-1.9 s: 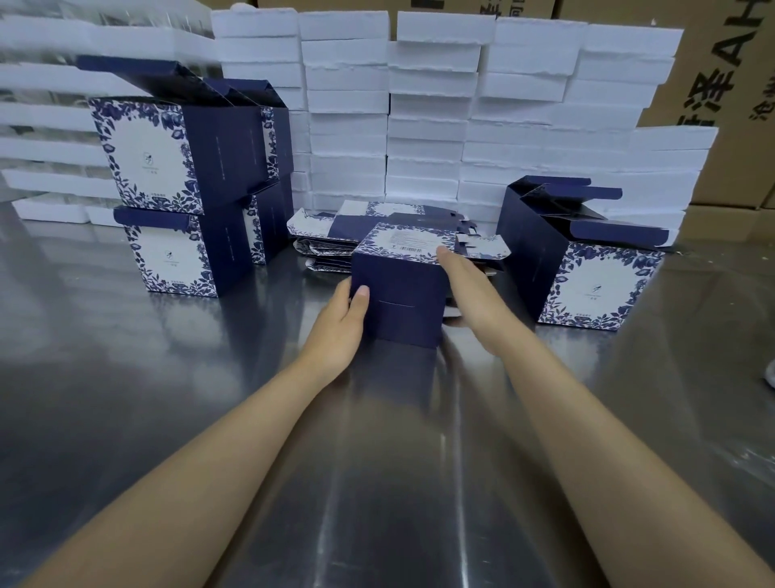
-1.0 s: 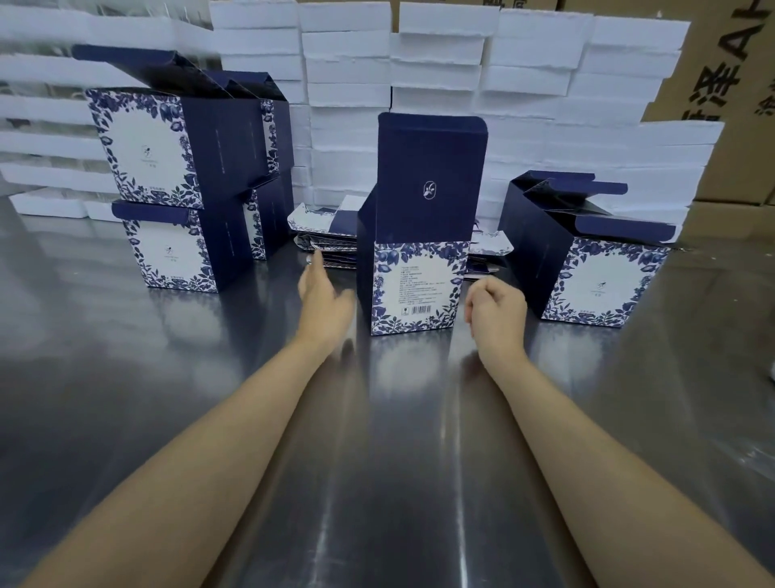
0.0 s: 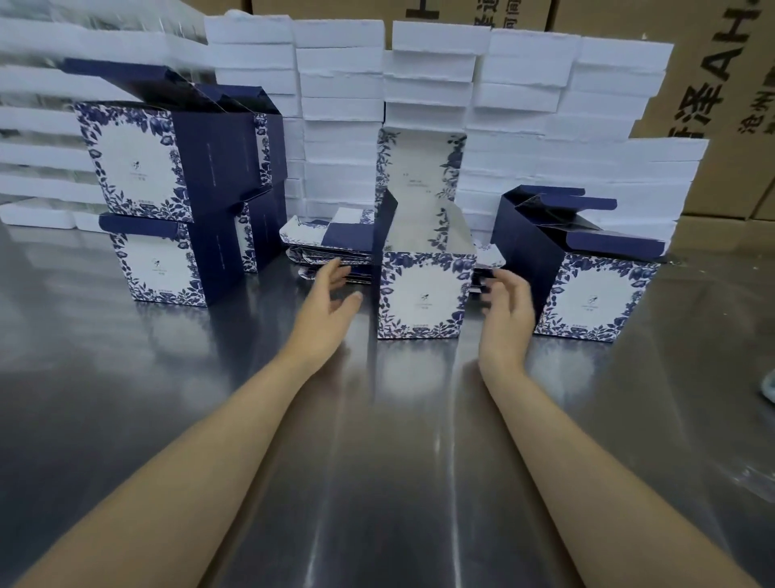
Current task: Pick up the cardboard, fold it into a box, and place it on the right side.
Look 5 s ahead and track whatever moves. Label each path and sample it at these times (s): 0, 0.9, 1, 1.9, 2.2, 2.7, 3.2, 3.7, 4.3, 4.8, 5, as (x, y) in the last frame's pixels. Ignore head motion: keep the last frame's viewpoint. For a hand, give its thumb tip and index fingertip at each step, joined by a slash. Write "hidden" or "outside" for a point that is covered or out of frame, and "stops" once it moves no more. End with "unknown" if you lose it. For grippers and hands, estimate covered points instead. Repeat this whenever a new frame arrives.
navy floral cardboard box: (424, 281) (420, 296) (422, 298) (416, 331) (411, 333) (414, 310) (411, 308) (407, 276) (403, 284) (402, 289) (402, 291)
left hand: (357, 293)/(345, 259) (383, 220)/(368, 253) (387, 235)/(368, 250) (364, 263)/(353, 270) (362, 257)/(352, 273) (356, 220)/(347, 256) (368, 268)/(352, 280) (385, 249)/(361, 286) (383, 261)/(370, 263) (370, 266)/(360, 259) (375, 275)/(364, 258)
right hand: (495, 286)/(492, 271) (463, 258)/(460, 258) (464, 261)/(461, 254) (442, 273)/(480, 290) (454, 261)/(472, 278) (464, 222)/(468, 262) (466, 267)/(477, 280) (448, 259)/(464, 286) (437, 259)/(434, 254) (421, 266)/(437, 256) (423, 255)/(429, 248)

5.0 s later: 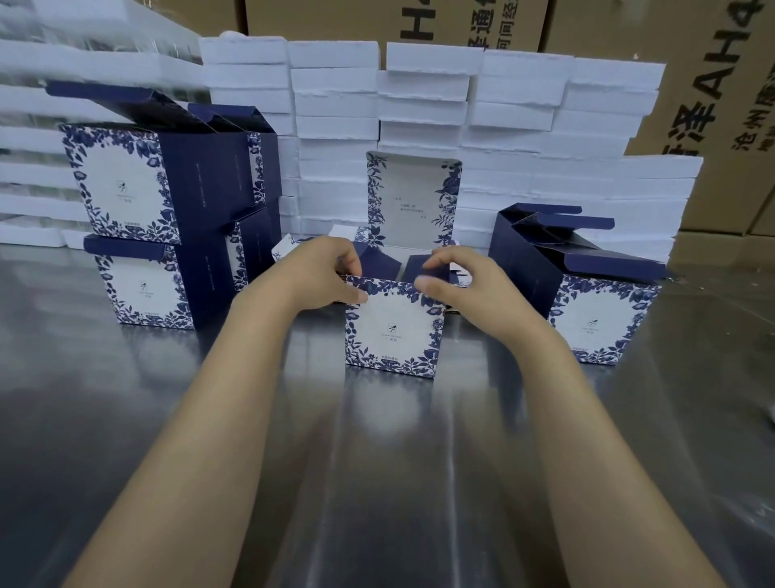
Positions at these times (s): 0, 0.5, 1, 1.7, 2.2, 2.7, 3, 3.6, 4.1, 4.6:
navy floral cardboard box: (396, 315) (403, 341) (396, 343) (405, 335) (404, 328) (404, 325) (411, 327) (405, 322) (411, 326) (418, 330)
left hand: (368, 299)/(357, 281) (394, 266)/(361, 286) (331, 271)/(375, 269) (409, 277)/(367, 288) (404, 275)/(398, 279) (412, 236)/(420, 236) (416, 234)/(417, 241) (411, 253)/(413, 239) (379, 228)/(389, 226) (411, 261)/(409, 262)
right hand: (417, 278)/(423, 271) (453, 257)/(474, 211) (449, 269)/(430, 275) (413, 322)/(406, 273) (422, 282)/(416, 280) (430, 246)/(422, 244) (426, 247)/(416, 246) (437, 244)/(435, 231) (441, 241)/(442, 231) (455, 250)/(453, 246)

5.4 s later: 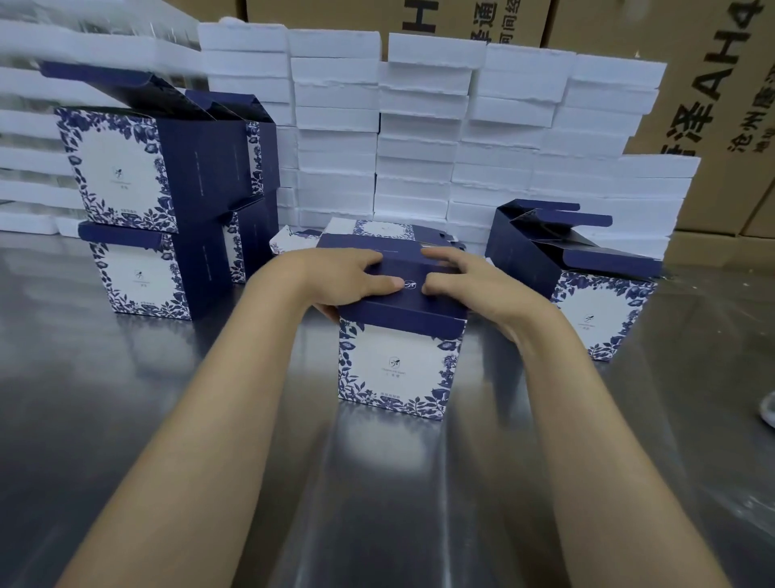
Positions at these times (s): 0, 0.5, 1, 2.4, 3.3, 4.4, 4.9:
navy floral cardboard box: (400, 339) (412, 326) (398, 331) (399, 345) (391, 330) (367, 311) (507, 144)
left hand: (406, 274)/(388, 272) (392, 261)/(388, 242) (415, 267)/(373, 254) (399, 262)/(376, 280) (357, 265)/(362, 230) (347, 265)/(376, 270) (358, 313)/(356, 287)
right hand: (413, 285)/(410, 250) (442, 282)/(428, 263) (434, 284)/(433, 248) (429, 285)/(417, 276) (439, 271)/(427, 268) (364, 331)/(428, 251) (473, 183)/(561, 141)

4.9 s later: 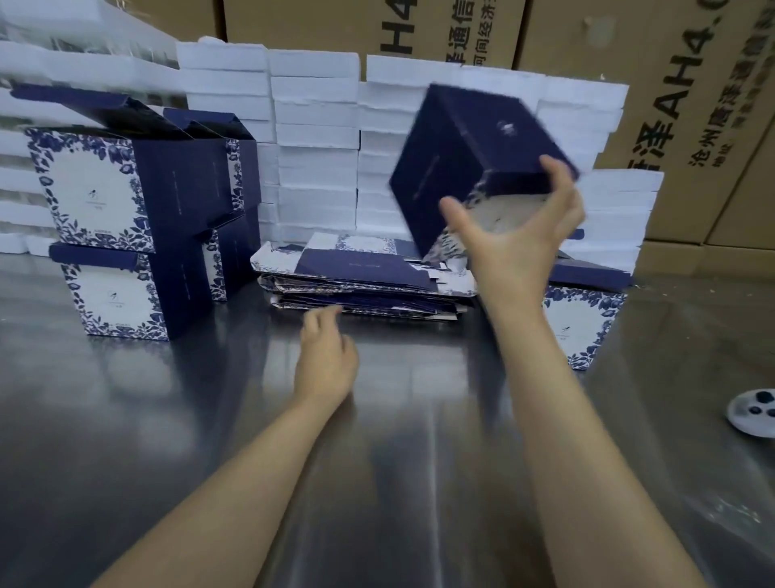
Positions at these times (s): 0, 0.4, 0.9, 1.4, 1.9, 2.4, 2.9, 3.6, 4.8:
navy floral cardboard box: (478, 170) (532, 181) (505, 198) (511, 192) stops
navy floral cardboard box blank: (361, 263) (361, 263) (361, 263) (361, 263) (361, 263) (361, 263) (358, 248) (426, 252) (377, 374)
left hand: (340, 331)/(338, 305) (363, 335)/(359, 310) (364, 335)/(364, 317) (354, 331)/(359, 324) (333, 361)/(360, 356) (349, 354)/(373, 354) (348, 354)/(375, 355) (293, 312)/(323, 312) (316, 339)/(323, 303)
right hand: (448, 205)/(530, 165) (505, 178)/(565, 149) (487, 198)/(531, 172) (374, 311)/(376, 330) (375, 316)/(370, 343) (370, 302)/(376, 281) (389, 302)/(388, 263) (517, 211)/(489, 196) (360, 364)/(365, 339)

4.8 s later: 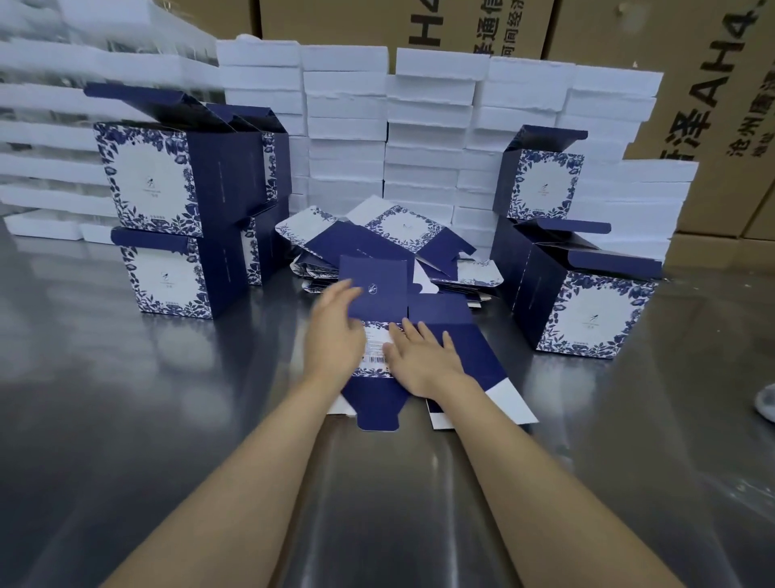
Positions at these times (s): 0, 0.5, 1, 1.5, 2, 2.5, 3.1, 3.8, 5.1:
navy floral cardboard box blank: (406, 349) (407, 350) (410, 348) (418, 312) (388, 291) (398, 287) (398, 280) (392, 274) (406, 273)
left hand: (348, 317)/(355, 284) (402, 333)/(389, 321) (366, 328)/(348, 314) (388, 354)/(400, 349) (352, 317)/(363, 325) (358, 294)/(363, 300) (340, 296)/(346, 314) (335, 293)/(345, 290) (350, 302)/(351, 305)
right hand: (388, 342)/(392, 321) (403, 343)/(402, 318) (458, 330)/(470, 312) (488, 317)/(482, 295) (441, 329)/(438, 306) (462, 306)/(444, 314) (470, 323)/(449, 291) (434, 324)/(447, 281) (467, 287)/(446, 256)

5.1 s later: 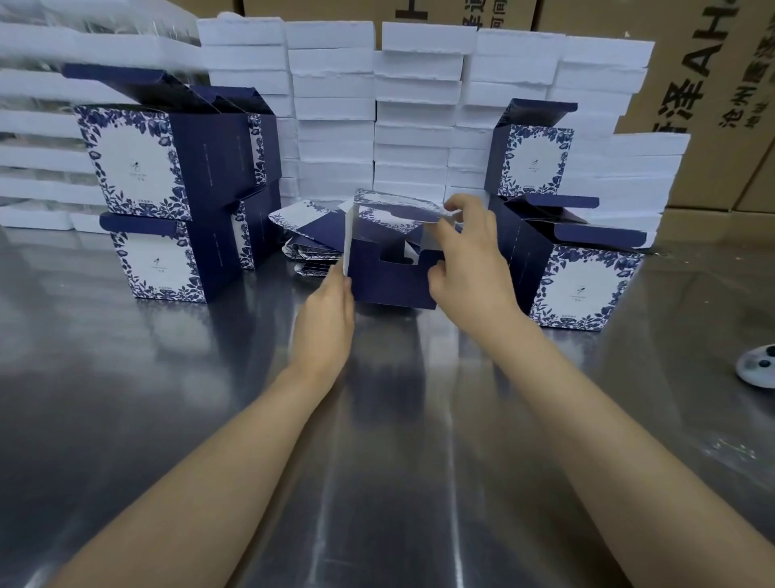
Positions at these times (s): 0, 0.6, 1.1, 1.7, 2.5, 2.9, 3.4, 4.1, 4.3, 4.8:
navy floral cardboard box blank: (395, 251) (395, 256) (398, 252) (391, 243) (391, 257) (387, 255) (424, 257) (437, 268) (437, 270) (404, 272)
left hand: (340, 281)/(341, 284) (345, 296)/(366, 235) (360, 291)/(364, 240) (357, 274)/(291, 219) (370, 296)/(332, 223) (371, 299)/(330, 229) (397, 315)/(383, 246) (408, 327)/(408, 256) (409, 328)/(403, 256) (369, 282)/(357, 254)
right hand: (454, 262)/(433, 232) (446, 262)/(403, 206) (428, 270)/(415, 201) (425, 276)/(438, 195) (374, 377)/(400, 289) (390, 340)/(399, 299) (420, 296)/(452, 282) (432, 292)/(492, 244) (437, 289)/(484, 250) (445, 288)/(464, 243)

